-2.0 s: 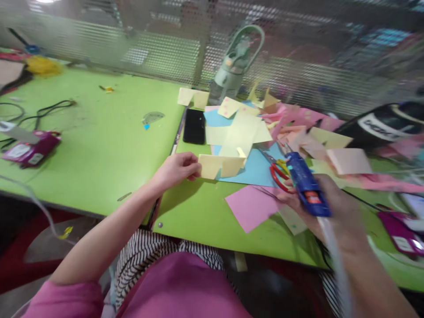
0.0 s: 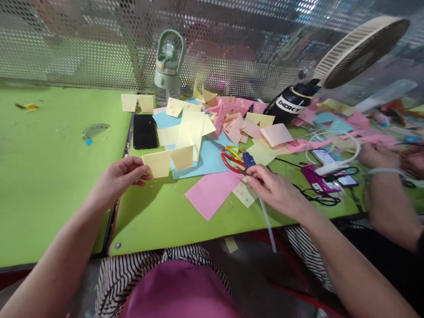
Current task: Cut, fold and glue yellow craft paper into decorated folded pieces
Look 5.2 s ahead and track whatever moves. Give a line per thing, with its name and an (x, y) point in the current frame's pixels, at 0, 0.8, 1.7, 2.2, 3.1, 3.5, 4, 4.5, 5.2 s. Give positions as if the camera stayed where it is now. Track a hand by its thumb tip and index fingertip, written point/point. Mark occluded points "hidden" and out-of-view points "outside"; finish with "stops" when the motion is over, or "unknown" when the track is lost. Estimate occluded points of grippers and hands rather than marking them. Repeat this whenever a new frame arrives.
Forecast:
folded yellow paper with a notch: (169, 162) (169, 163) (168, 163) (168, 163) (168, 164) (168, 165) (171, 169) (173, 173) (173, 173)
metal tweezers: (246, 176) (259, 200) (252, 196) (251, 194) (249, 191) (247, 194) (250, 196) (241, 205) (244, 194)
tiny pink paper flower: hidden hidden hidden hidden hidden hidden hidden (229, 202) (228, 190)
left hand: (152, 168)/(147, 169) (151, 169)/(147, 171) (150, 169)/(147, 171) (150, 169)/(146, 170) (151, 170)/(148, 171) (150, 171)/(148, 172) (152, 170)/(149, 169) (231, 203)/(229, 203) (229, 186)/(228, 193)
right hand: (245, 177)/(245, 178) (258, 202)/(251, 197) (258, 199)/(250, 197) (254, 192)/(255, 199) (252, 190)/(252, 197) (250, 194)/(248, 196) (254, 193)/(252, 199) (246, 204)/(240, 208) (239, 198)/(237, 197)

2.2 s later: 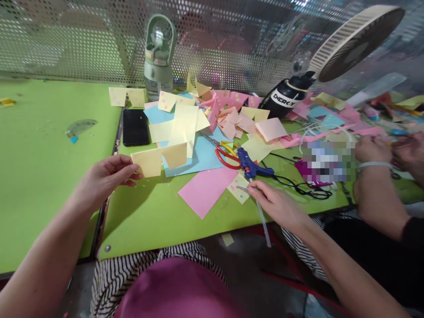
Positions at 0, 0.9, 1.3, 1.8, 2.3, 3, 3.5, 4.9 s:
folded yellow paper with a notch: (160, 160) (161, 161) (161, 161) (164, 166) (164, 170) stops
metal tweezers: (246, 189) (244, 186) (242, 189) (245, 191) (235, 201) (238, 189) (235, 190) (233, 186)
tiny pink paper flower: hidden hidden hidden hidden (224, 198) (222, 187) (218, 186) (222, 184)
left hand: (140, 166)/(136, 168) (141, 168)/(138, 169) (140, 168)/(138, 170) (142, 167)/(140, 166) (225, 199)/(223, 200) (223, 182)/(222, 190) (218, 181)/(220, 188) (217, 188)/(215, 194)
right hand: (248, 187)/(250, 194) (246, 186)/(247, 193) (245, 190)/(242, 191) (249, 188)/(247, 195) (240, 200)/(235, 204) (233, 194)/(231, 193) (231, 193)/(231, 198) (231, 190)/(232, 196)

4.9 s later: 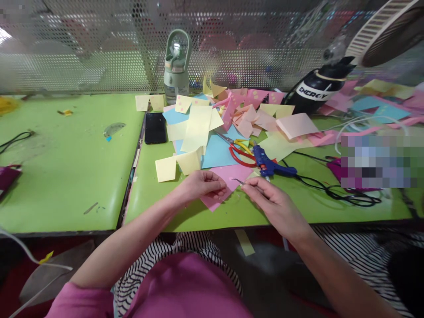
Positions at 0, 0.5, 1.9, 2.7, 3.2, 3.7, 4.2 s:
metal tweezers: (246, 185) (240, 183) (166, 162) (164, 154) (166, 153) (166, 153) (166, 140)
tiny pink paper flower: (233, 179) (227, 179) hidden (158, 161) (158, 161) (158, 161) hidden
left hand: (228, 183)/(226, 189) (206, 178)/(209, 177) (161, 165)/(161, 163) (160, 167)/(163, 167) (161, 167)/(163, 168) (159, 163)/(163, 168) (160, 162)/(162, 169)
right hand: (241, 185)/(244, 192) (236, 183)/(239, 191) (161, 162)/(170, 169) (163, 151)/(171, 156) (164, 151)/(172, 156) (165, 152)/(172, 155) (161, 148)/(170, 146)

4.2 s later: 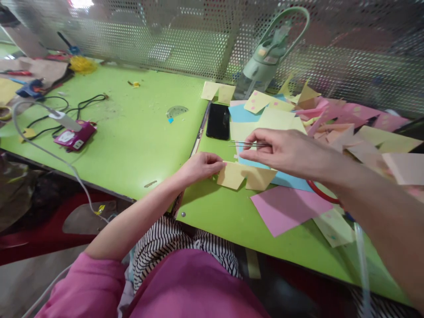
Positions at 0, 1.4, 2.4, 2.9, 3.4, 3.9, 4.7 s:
metal tweezers: (246, 144) (236, 156) (390, 271) (376, 247) (305, 223) (308, 221) (307, 228)
left hand: (224, 164)/(223, 171) (228, 170)/(229, 169) (260, 214)/(260, 218) (297, 270)/(276, 268) (289, 262)/(281, 262) (279, 245)/(276, 246) (280, 238)/(287, 224)
right hand: (239, 151)/(245, 150) (229, 160)/(233, 161) (376, 265)/(363, 267) (371, 246)/(355, 243) (304, 224)/(297, 225) (301, 221)/(302, 226) (312, 227)/(309, 237)

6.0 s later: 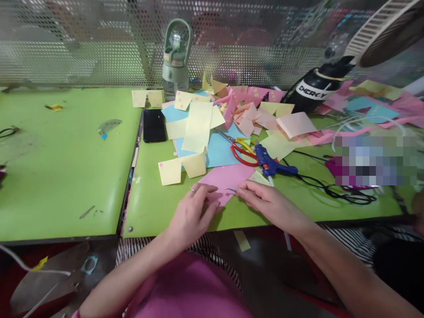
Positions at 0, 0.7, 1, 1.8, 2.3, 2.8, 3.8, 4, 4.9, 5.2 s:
blue hot glue gun: (270, 163) (270, 163) (270, 162) (226, 168) (194, 172) (193, 172) (186, 172) stops
metal tweezers: (235, 192) (188, 209) stops
left hand: (217, 200)/(218, 191) (211, 201)/(209, 208) (200, 209)/(198, 215) (170, 197)/(171, 199) (173, 197)/(174, 201) stops
right hand: (235, 188)/(241, 199) (246, 192)/(240, 190) (283, 171)/(272, 160) unknown

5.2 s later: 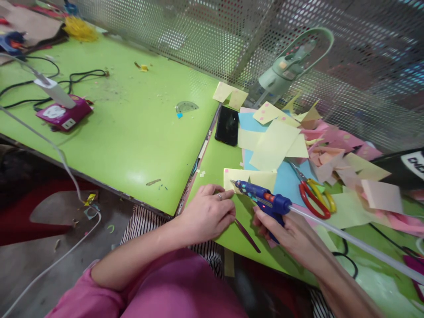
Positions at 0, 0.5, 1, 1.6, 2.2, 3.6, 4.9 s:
blue hot glue gun: (264, 199) (272, 198) (312, 214) (383, 243) stops
folded yellow paper with a notch: (249, 178) (249, 178) (249, 178) (249, 178) (249, 178) (258, 195) (277, 191)
metal tweezers: (247, 235) (247, 235) (247, 235) (278, 237) (275, 221) (258, 186) (266, 206)
tiny pink paper flower: (227, 171) (227, 171) (227, 171) (227, 171) (227, 171) (243, 197) (255, 188)
left hand: (235, 214)/(231, 216) (235, 216)/(230, 216) (235, 211)/(233, 215) (266, 220)/(263, 225) (239, 188)/(235, 191) (252, 208)/(255, 207) (269, 204)/(267, 200)

